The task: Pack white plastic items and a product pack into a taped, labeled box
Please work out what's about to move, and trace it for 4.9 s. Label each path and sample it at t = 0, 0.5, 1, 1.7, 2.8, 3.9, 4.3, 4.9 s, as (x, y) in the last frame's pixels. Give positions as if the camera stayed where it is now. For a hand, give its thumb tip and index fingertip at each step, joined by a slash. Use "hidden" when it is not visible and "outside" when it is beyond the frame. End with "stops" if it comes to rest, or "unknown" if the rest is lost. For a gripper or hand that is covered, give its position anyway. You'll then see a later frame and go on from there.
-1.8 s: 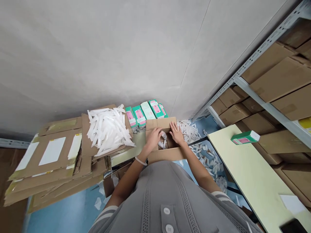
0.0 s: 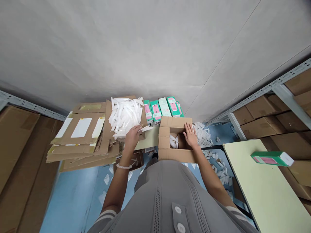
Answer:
bunch of white plastic items: (144, 129) (122, 123) (150, 120) (176, 132) (176, 137) (176, 137) (176, 137) hidden
bunch of white plastic items: hidden hidden hidden hidden hidden (122, 124) (153, 124) (179, 134)
left hand: (140, 130)/(143, 130) (126, 121)/(127, 121) (147, 122)/(148, 123) (175, 133)/(176, 133) (138, 125)/(135, 120) (124, 127)/(128, 124) (147, 125)/(150, 125) (175, 134)/(179, 136)

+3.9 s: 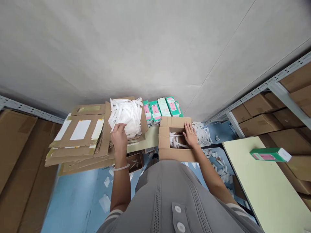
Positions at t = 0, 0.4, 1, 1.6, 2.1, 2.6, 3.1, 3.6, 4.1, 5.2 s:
small brown cardboard box: (176, 139) (176, 139) (176, 139) (176, 139) (176, 139) (176, 140) (172, 143) (173, 144) (210, 166) (298, 207)
bunch of white plastic items: (122, 125) (152, 124) (178, 133) (177, 138) (177, 138) hidden hidden hidden hidden hidden
left hand: (124, 128)/(127, 125) (147, 125)/(150, 125) (175, 134)/(178, 135) (176, 140)/(180, 134) (172, 143)/(174, 139) (170, 140)/(171, 138) (152, 141)/(159, 132) (156, 139)/(166, 134) (191, 151)/(202, 150) (285, 177)/(300, 187)
right hand: (184, 133)/(185, 124) (184, 133)/(185, 124) (185, 133)/(185, 123) (185, 133)/(185, 123) (185, 133)/(185, 124) (187, 137)/(187, 127) (192, 144)/(195, 134) (194, 151)/(199, 140) (231, 185)/(243, 174) outside

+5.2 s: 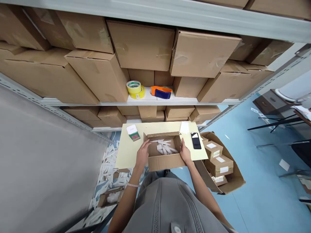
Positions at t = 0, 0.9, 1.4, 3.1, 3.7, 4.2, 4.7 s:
green and pink product pack: (133, 133) (133, 133) (134, 134) (168, 146) (163, 142) stops
left hand: (144, 152)/(152, 144) (143, 141)/(145, 135) (136, 136)/(137, 126) (163, 148)/(154, 138) (157, 144)/(153, 139) unknown
right hand: (181, 148)/(183, 139) (175, 145)/(173, 136) (173, 142)/(169, 133) (181, 140)/(176, 140) (172, 139)/(173, 137) (168, 143)/(170, 141) unknown

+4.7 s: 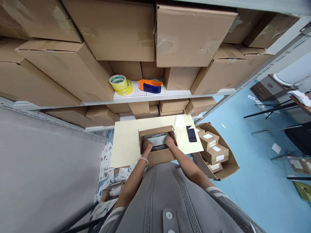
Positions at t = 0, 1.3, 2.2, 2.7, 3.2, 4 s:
small brown cardboard box: (158, 145) (158, 141) (158, 140) (158, 138) (155, 136) (153, 135)
left hand: (152, 144)/(151, 141) (150, 152)/(150, 146) (150, 149)/(147, 141) (144, 144)/(139, 135) (142, 140)/(132, 131) (155, 142)/(148, 131)

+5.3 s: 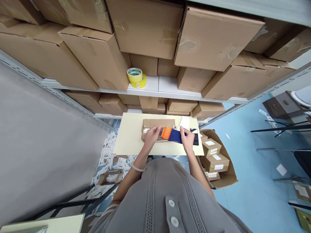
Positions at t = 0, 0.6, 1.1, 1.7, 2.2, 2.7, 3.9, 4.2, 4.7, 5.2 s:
orange and blue tape dispenser: (172, 135) (169, 136) (177, 131) (163, 125) (165, 126) (165, 126) (196, 125) (196, 125) (189, 129) (184, 129)
left hand: (162, 127)/(164, 129) (161, 131)/(158, 132) (141, 126)/(140, 127) (140, 126)/(139, 128) (142, 132)/(142, 133) (141, 129)/(140, 126) (151, 134)/(148, 126) (151, 133)/(148, 126) (150, 133)/(148, 126) (150, 133)/(142, 124)
right hand: (182, 127)/(181, 137) (178, 128)/(182, 138) (184, 122)/(188, 132) (166, 116)/(170, 124) (168, 117)/(171, 125) (169, 118)/(171, 125) (199, 117)/(201, 123) (199, 118)/(201, 124) (191, 122)/(195, 126) (184, 122)/(187, 124)

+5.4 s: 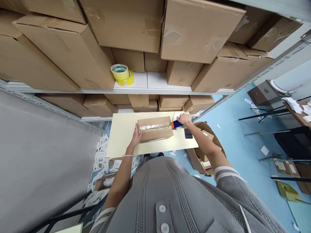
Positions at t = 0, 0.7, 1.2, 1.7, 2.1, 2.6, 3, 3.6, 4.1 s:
orange and blue tape dispenser: (177, 124) (182, 134) (171, 97) (150, 80) (153, 80) stops
left hand: (144, 131)/(136, 123) (143, 131)/(137, 123) (142, 130)/(137, 123) (141, 130)/(136, 124) (140, 130)/(136, 124) (139, 122)/(139, 122) (140, 122)/(140, 122) (132, 124)/(145, 126) (126, 130)/(136, 128)
right hand: (177, 117)/(181, 118) (187, 127)/(188, 132) (175, 99)/(175, 102) (151, 80)/(153, 81) (164, 90)/(166, 87) (170, 119)/(167, 120) (170, 119)/(167, 120) (175, 123)/(166, 126) (174, 125)/(169, 127)

